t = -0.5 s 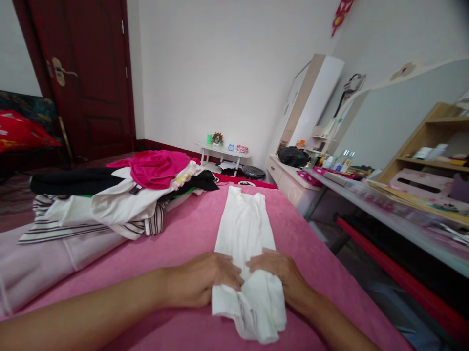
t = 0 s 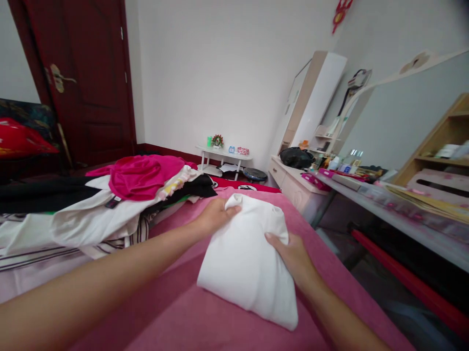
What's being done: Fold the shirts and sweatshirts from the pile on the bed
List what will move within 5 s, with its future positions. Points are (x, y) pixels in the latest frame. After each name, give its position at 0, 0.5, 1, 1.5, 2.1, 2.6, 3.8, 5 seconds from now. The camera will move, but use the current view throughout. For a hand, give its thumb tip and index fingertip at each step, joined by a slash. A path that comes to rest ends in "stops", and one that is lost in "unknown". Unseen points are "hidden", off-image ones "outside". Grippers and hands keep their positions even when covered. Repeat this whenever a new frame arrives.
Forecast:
white shirt: (248, 259) (249, 264) (269, 178) (244, 208) (243, 209) (247, 239) (241, 249) (272, 188)
left hand: (240, 212)/(237, 221) (238, 217)/(232, 205) (241, 176)/(241, 163) (220, 209)/(224, 213) (225, 212)/(224, 201) (224, 234)/(227, 232) (225, 231)/(217, 217) (231, 230)/(235, 228)
right hand: (267, 233)/(265, 234) (267, 228)/(276, 222) (287, 192)/(291, 182) (264, 222)/(262, 212) (257, 218)/(263, 207) (274, 224)/(268, 220) (261, 230)/(262, 229) (276, 193)/(280, 183)

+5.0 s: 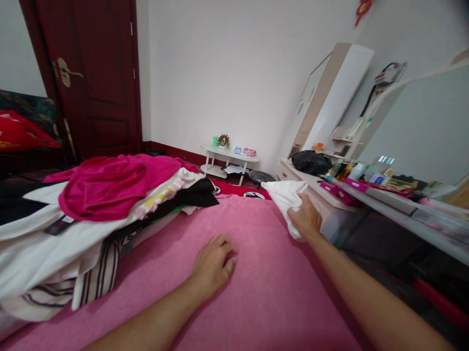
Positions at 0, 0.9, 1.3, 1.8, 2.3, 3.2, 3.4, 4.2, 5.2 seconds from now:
white shirt: (287, 200) (280, 205) (278, 206) (286, 212) stops
magenta T-shirt: (114, 185) (114, 185) (114, 185) (114, 185) (114, 185) (114, 185) (121, 179) (214, 220) (246, 275)
left hand: (234, 260)/(238, 257) (232, 260)/(238, 257) (231, 261)/(238, 258) (230, 260)/(236, 257) (230, 261)/(235, 258) (132, 191)/(134, 140) (113, 190)/(103, 176) outside/(320, 301) (187, 231)/(188, 229)

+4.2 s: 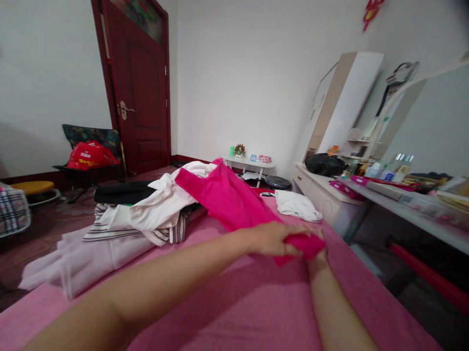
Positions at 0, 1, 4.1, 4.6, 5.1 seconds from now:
magenta T-shirt: (238, 205) (261, 237) (237, 228) (256, 275) (255, 227)
left hand: (302, 255)/(305, 241) (222, 210)/(222, 210) (222, 187)/(219, 183) (213, 203)/(216, 201) (220, 197)/(218, 200)

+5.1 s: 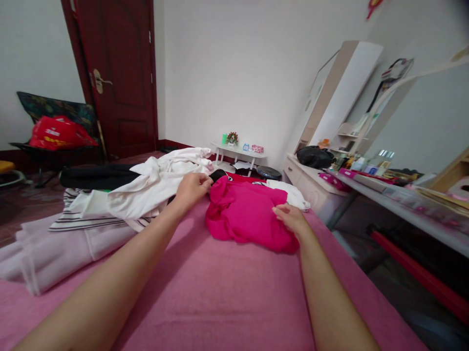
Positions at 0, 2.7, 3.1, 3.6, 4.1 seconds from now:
magenta T-shirt: (249, 216) (242, 271) (242, 271) (246, 241) (255, 242)
left hand: (213, 186)/(211, 189) (227, 192)/(242, 193) (245, 240)/(247, 227) (249, 237)/(250, 225) (253, 251)/(263, 238)

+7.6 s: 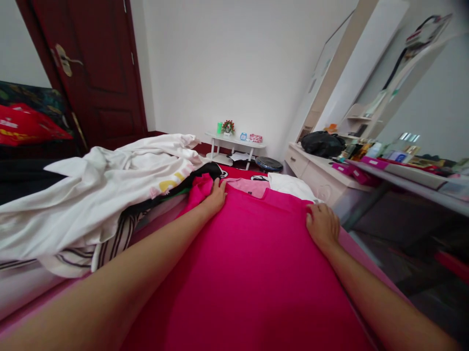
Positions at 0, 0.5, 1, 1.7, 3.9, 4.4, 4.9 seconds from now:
magenta T-shirt: (256, 268) (252, 261) (249, 266) (249, 266) (238, 284) (249, 285) (264, 275)
left hand: (227, 192)/(226, 183) (231, 184)/(229, 185) (238, 186)/(239, 181) (237, 229)/(235, 211) unknown
right hand: (309, 213)/(307, 208) (284, 196)/(284, 197) (277, 202)/(284, 190) (319, 225)/(313, 221) (222, 210)/(231, 194) (237, 194)/(243, 181) (243, 203)/(247, 191)

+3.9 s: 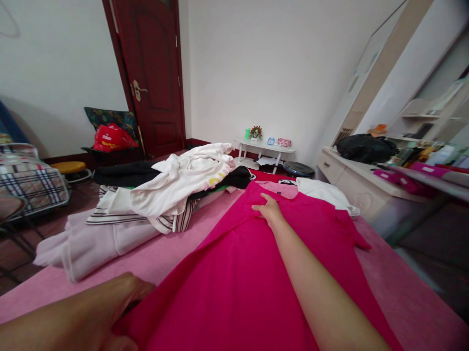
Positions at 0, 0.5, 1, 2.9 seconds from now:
magenta T-shirt: (265, 273) (275, 274) (290, 265) (299, 288)
right hand: (252, 206)/(260, 194) (266, 194)/(272, 183) (271, 203)/(275, 193) (343, 229)/(346, 230)

